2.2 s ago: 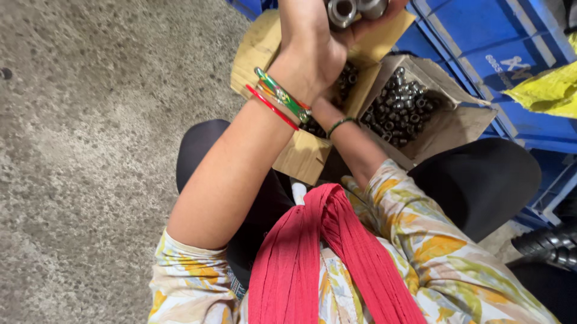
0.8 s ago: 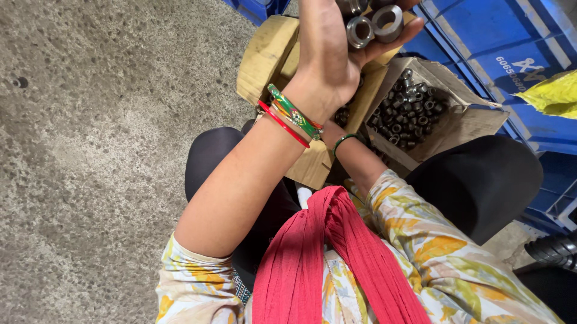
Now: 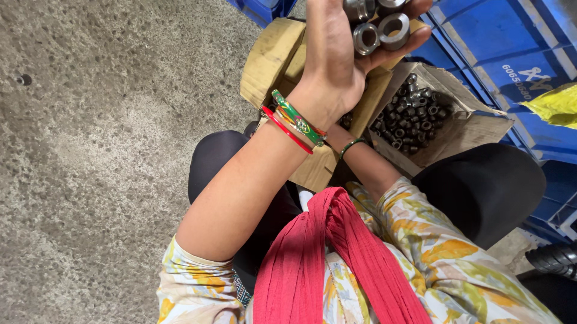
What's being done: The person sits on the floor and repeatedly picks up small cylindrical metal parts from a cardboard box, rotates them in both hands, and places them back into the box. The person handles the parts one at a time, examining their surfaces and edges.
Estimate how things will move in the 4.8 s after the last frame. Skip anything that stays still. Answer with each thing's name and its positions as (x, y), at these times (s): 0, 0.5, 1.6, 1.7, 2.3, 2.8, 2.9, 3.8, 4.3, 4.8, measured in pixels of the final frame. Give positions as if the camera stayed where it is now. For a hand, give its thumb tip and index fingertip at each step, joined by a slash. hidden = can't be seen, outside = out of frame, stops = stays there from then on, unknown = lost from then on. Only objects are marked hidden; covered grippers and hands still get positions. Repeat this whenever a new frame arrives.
handful of cylindrical metal parts: (376, 23) (374, 20) (375, 27) (382, 29) (380, 47) (367, 53) (368, 49) (376, 85) (382, 93) (369, 92)
small bunch of metal parts: hidden hidden (458, 17) (440, 22) hidden hidden hidden hidden hidden hidden
cylindrical steel bushing: hidden hidden hidden hidden hidden (395, 67) (408, 66) (455, 13) (449, 36) (441, 33)
left hand: outside outside outside outside outside (356, 4)/outside outside (391, 32)/(415, 13) (404, 45)/(427, 30) (390, 43)/(412, 28)
right hand: (282, 84)/(262, 86) (299, 67)/(290, 53) (445, 2)/outside (445, 2)/outside (465, 26)/outside (402, 89)/(416, 53) (408, 76)/(430, 50) (456, 37)/outside (428, 56)/(466, 10) (430, 47)/(457, 15)

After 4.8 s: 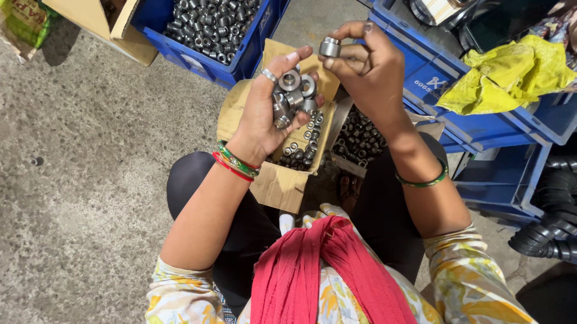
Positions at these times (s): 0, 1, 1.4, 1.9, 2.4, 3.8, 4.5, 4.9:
handful of cylindrical metal parts: (292, 97) (298, 104) (299, 104) (303, 109) (305, 111) (302, 107) stops
cylindrical steel bushing: (330, 48) (334, 50) (329, 54) (336, 47) (333, 52) (332, 54) (343, 66) (356, 66)
cylindrical steel bushing: hidden hidden hidden hidden hidden hidden (302, 85) (326, 56)
left hand: (290, 57)/(312, 50) (300, 63)/(319, 51) (302, 64)/(321, 50) (309, 73)/(324, 50) (316, 78)/(329, 53) (306, 73)/(320, 52) (303, 62)/(319, 66) (302, 61)/(315, 65)
right hand: (327, 58)/(335, 34) (335, 58)/(337, 38) (330, 58)/(334, 42) (331, 55)/(337, 39) (331, 60)/(335, 42) (330, 60)/(336, 44) (332, 73)/(326, 47) (325, 70)/(328, 52)

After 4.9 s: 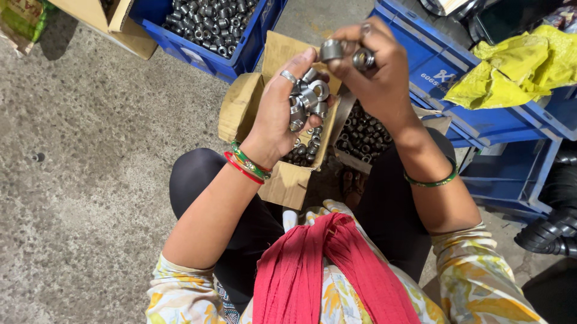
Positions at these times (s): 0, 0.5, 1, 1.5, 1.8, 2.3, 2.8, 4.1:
cylindrical steel bushing: (362, 59) (359, 62) (356, 70) (360, 68) (359, 73) (360, 71) stops
left hand: (306, 55)/(320, 59) (314, 60)/(332, 57) (317, 58)/(333, 62) (315, 56)/(332, 61) (314, 57)/(336, 73) (323, 59)/(332, 61) (320, 56)/(336, 63) (310, 49)/(338, 74)
right hand: (329, 65)/(333, 45) (324, 64)/(334, 43) (324, 67)/(333, 49) (329, 64)/(340, 46) stops

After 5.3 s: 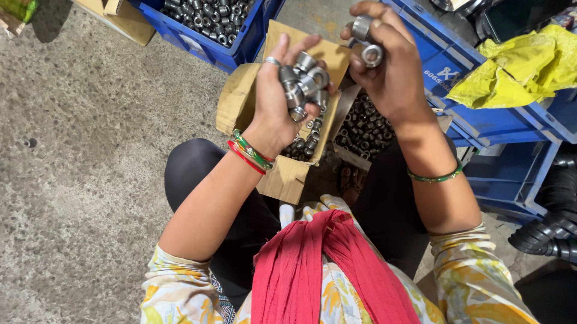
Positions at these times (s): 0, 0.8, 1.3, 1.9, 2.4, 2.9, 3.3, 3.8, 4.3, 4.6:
handful of cylindrical metal parts: (303, 84) (264, 60) (301, 86) (305, 89) (310, 92) (312, 93) (312, 94) (314, 92) (315, 93) (311, 90)
cylindrical steel bushing: hidden (255, 37) (311, 47) (333, 49) (335, 54) (336, 49) (333, 54) stops
left hand: (282, 36)/(320, 38) (228, 22)/(254, 3) (290, 37)/(310, 26) (310, 52)/(321, 47) (320, 59)/(331, 60) (321, 61)/(335, 52) (322, 63)/(335, 58) (320, 64)/(333, 53) (321, 64)/(333, 58) (315, 60)/(329, 54)
right hand: (373, 25)/(355, 16) outside (319, 49)/(318, 25) (333, 63)/(337, 33) (331, 65)/(344, 32) (337, 53)/(340, 36) (336, 56)/(341, 45) (339, 62)/(339, 41) (344, 47)/(338, 51) (339, 65)/(342, 45)

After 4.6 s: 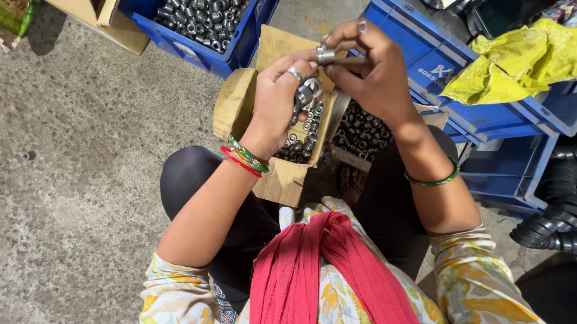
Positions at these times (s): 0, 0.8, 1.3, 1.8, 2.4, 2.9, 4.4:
cylindrical steel bushing: (325, 55) (331, 56) (329, 54) (342, 41) (352, 71) (365, 63) hidden
cylindrical steel bushing: hidden hidden hidden hidden (317, 65) (328, 56) (331, 54)
left hand: (308, 64)/(322, 57) (310, 66)/(330, 59) (307, 70)/(327, 58) (309, 67)/(331, 46) (289, 50)/(309, 41) (311, 63)/(325, 61) (315, 63)/(330, 57)
right hand: (332, 68)/(334, 48) (328, 66)/(335, 39) (325, 65)/(334, 34) (343, 46)/(353, 19) (324, 68)/(323, 59) (340, 52)/(334, 42) (338, 59)/(338, 52)

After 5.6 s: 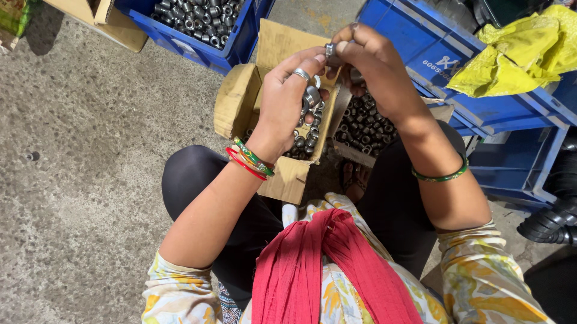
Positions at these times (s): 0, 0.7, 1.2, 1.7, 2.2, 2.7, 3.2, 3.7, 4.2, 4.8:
handful of cylindrical metal parts: (311, 96) (312, 100) (309, 92) (296, 87) (298, 90) (305, 86) (300, 83) (296, 71) (306, 88) (301, 82)
cylindrical steel bushing: hidden (350, 76) (360, 66) hidden hidden hidden hidden hidden hidden hidden
cylindrical steel bushing: (332, 50) (335, 57) (356, 41) hidden hidden hidden hidden hidden hidden hidden
cylindrical steel bushing: hidden hidden hidden (302, 82) (310, 70) (325, 44) (328, 52) (329, 55) (326, 50) (327, 49)
left hand: (316, 60)/(331, 53) (321, 64)/(334, 59) (315, 53)/(327, 32) (292, 48)/(304, 33) (297, 40)/(311, 50) (310, 46)/(324, 42) (319, 58)/(323, 56) (326, 63)/(323, 62) (310, 52)/(318, 53) (315, 59)/(318, 54)
right hand: (343, 47)/(335, 50) (343, 44)/(334, 47) (366, 28)/(346, 19) (308, 92)/(311, 77) (318, 81)/(320, 72) (329, 62)/(335, 50) (341, 49)/(337, 58) (344, 49)/(338, 60) (335, 59)/(340, 51) (336, 57)/(339, 50)

